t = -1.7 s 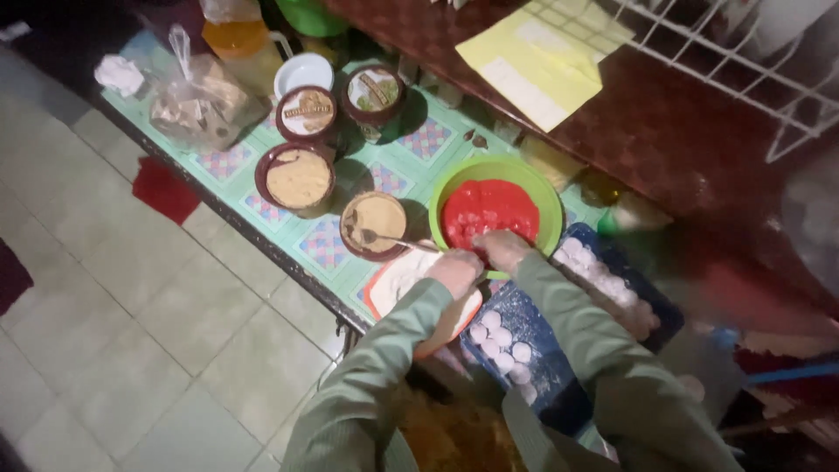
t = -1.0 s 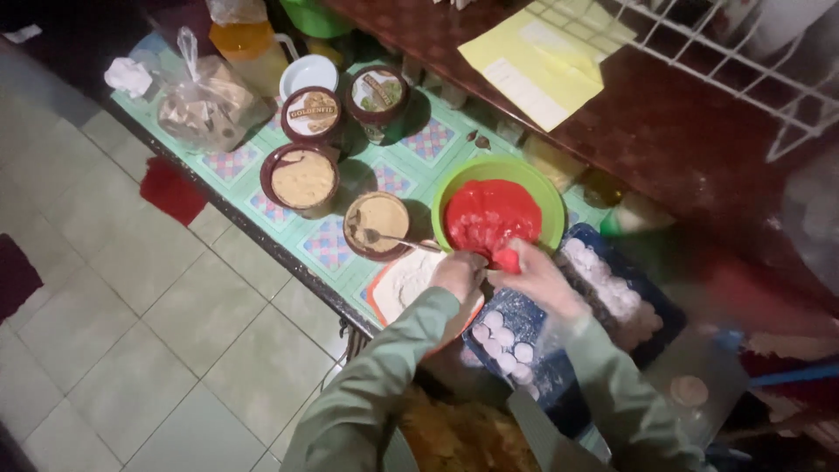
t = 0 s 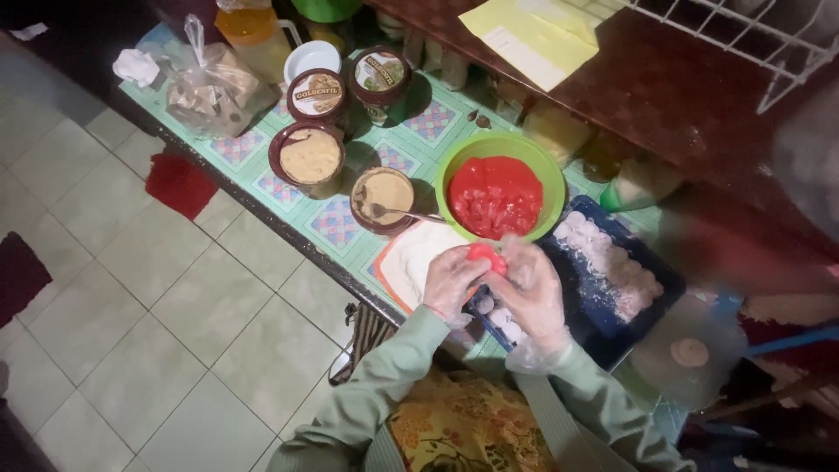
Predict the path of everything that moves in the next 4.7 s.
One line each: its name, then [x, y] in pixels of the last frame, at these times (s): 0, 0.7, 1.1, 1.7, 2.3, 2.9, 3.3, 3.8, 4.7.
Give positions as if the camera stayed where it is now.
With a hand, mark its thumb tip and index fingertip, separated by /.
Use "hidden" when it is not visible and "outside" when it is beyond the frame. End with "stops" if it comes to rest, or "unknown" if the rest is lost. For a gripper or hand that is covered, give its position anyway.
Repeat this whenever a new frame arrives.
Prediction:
metal spoon: [406, 214] [406, 214] [391, 212] [379, 197] [383, 202] [393, 205] [414, 211] [426, 203] [421, 199]
piece of red mochi dough: [486, 258] [427, 271] [364, 263] [350, 243] [346, 241] [369, 211] [376, 214] [367, 211] [362, 217]
left hand: [493, 259]/[481, 248] [428, 264]/[423, 264] [357, 243]/[360, 258] [357, 215]/[359, 237] [348, 212]/[355, 239] [375, 215]/[369, 206] [382, 222]/[378, 208] [371, 223]/[366, 208] [365, 233]/[358, 208]
right hand: [485, 273]/[503, 250] [430, 271]/[433, 256] [390, 212]/[392, 210] [373, 202]/[380, 205] [373, 204]/[383, 211] [395, 207]/[387, 197] [421, 212]/[413, 210] [416, 200]/[410, 198] [374, 202]/[371, 206]

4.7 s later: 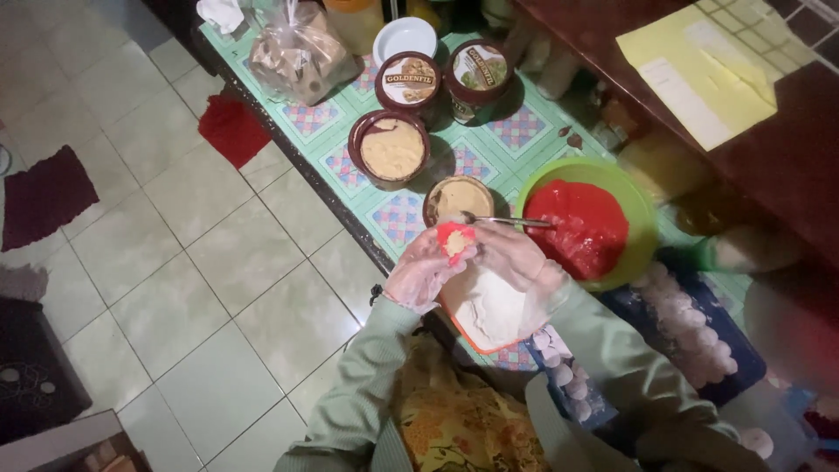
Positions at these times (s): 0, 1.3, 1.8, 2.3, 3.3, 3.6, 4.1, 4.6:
piece of red mochi dough: [455, 243] [503, 256] [512, 274] [511, 294] [523, 303] [519, 311] [500, 304] [512, 293]
left hand: [454, 259]/[449, 229] [500, 287]/[505, 235] [516, 267]/[508, 268] [514, 274]/[507, 264] [524, 300]/[515, 290] [518, 290]/[524, 287] [498, 294]/[501, 279] [454, 289]/[452, 278]
right hand: [474, 231]/[468, 233] [493, 298]/[513, 228] [499, 284]/[507, 263] [519, 286]/[523, 281] [528, 308]/[533, 286] [526, 312]/[529, 304] [508, 307]/[514, 294] [508, 292]/[498, 287]

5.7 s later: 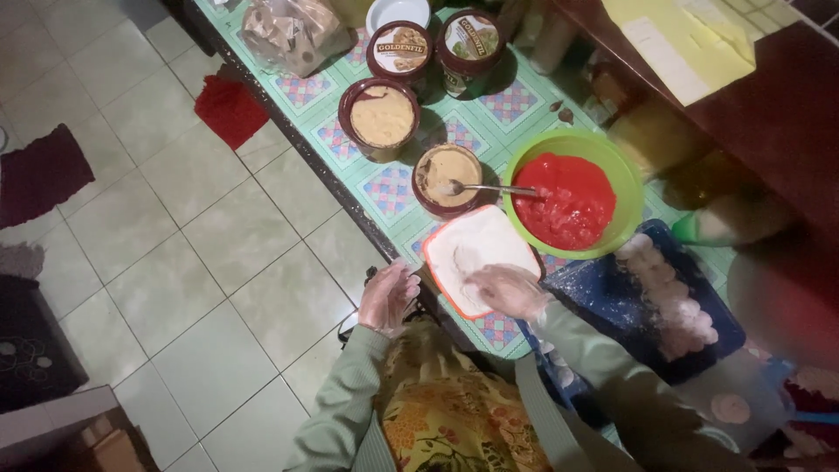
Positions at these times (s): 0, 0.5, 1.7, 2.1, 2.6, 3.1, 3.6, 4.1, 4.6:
piece of red mochi dough: hidden hidden [492, 257] [568, 269] [586, 343] hidden hidden hidden hidden
piece of red mochi dough: hidden hidden hidden hidden hidden hidden [567, 235] [588, 257] [568, 256]
left hand: [400, 267]/[401, 267] [404, 269]/[404, 270] [419, 260]/[422, 258] [448, 248]/[450, 245] [514, 227]/[513, 223] [546, 251]/[540, 253] [541, 249]/[537, 255] [591, 253]/[594, 244] [555, 255]/[561, 243]
right hand: [482, 290]/[468, 284] [494, 274]/[489, 251] [492, 256]/[483, 241] [545, 286]/[555, 264] [571, 341]/[579, 327] [565, 232]/[556, 233] [563, 240]/[557, 234] [602, 254]/[615, 236] [569, 256]/[585, 239]

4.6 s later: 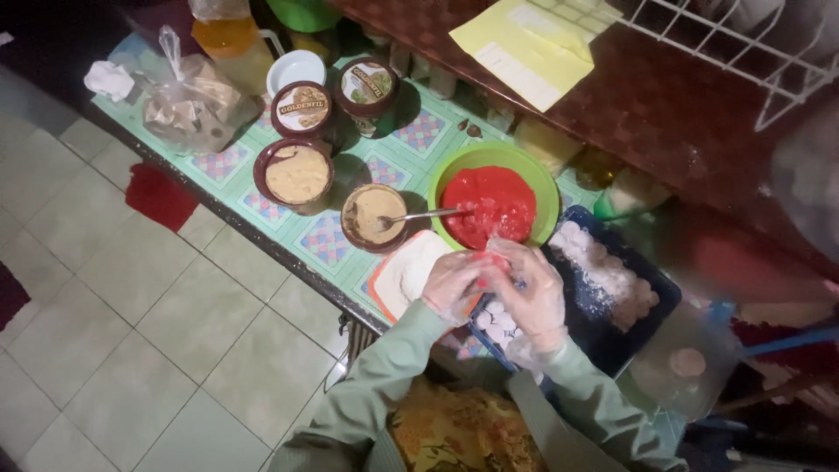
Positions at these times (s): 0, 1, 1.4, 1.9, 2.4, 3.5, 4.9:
metal spoon: [422, 215] [422, 215] [422, 215] [400, 217] [383, 207] [373, 208] [394, 190]
piece of red mochi dough: [490, 269] [435, 269] [402, 269] [354, 266] [339, 265] [328, 248] [360, 221]
left hand: [483, 269]/[488, 255] [430, 255]/[437, 254] [409, 262]/[404, 260] [366, 267]/[360, 258] [339, 242]/[335, 258] [330, 236]/[329, 250] [358, 232]/[364, 208]
right hand: [485, 271]/[493, 252] [494, 247]/[486, 246] [477, 246]/[464, 227] [391, 226]/[394, 212] [381, 221]/[395, 216] [376, 212]/[373, 217] [411, 210]/[408, 195]

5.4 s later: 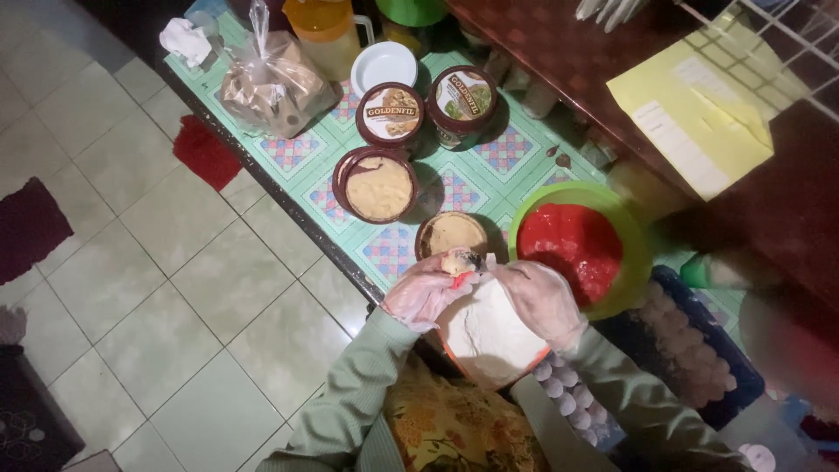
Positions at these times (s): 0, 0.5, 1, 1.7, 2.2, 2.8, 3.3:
metal spoon: [489, 266] [510, 255] hidden hidden [455, 261] stops
piece of red mochi dough: [458, 269] [443, 266] [451, 266] [465, 268] [474, 269] [483, 279] [481, 284]
left hand: [458, 281]/[468, 251] [442, 283]/[450, 251] [451, 285]/[451, 247] [445, 259]/[462, 245] [458, 268]/[479, 250] [493, 298]/[494, 270] [493, 307]/[484, 266]
right hand: [502, 283]/[497, 272] [521, 279]/[515, 262] [482, 265]/[480, 261] [488, 265]/[485, 268] [461, 295]/[499, 267] [477, 291]/[487, 265] [488, 272]/[490, 269]

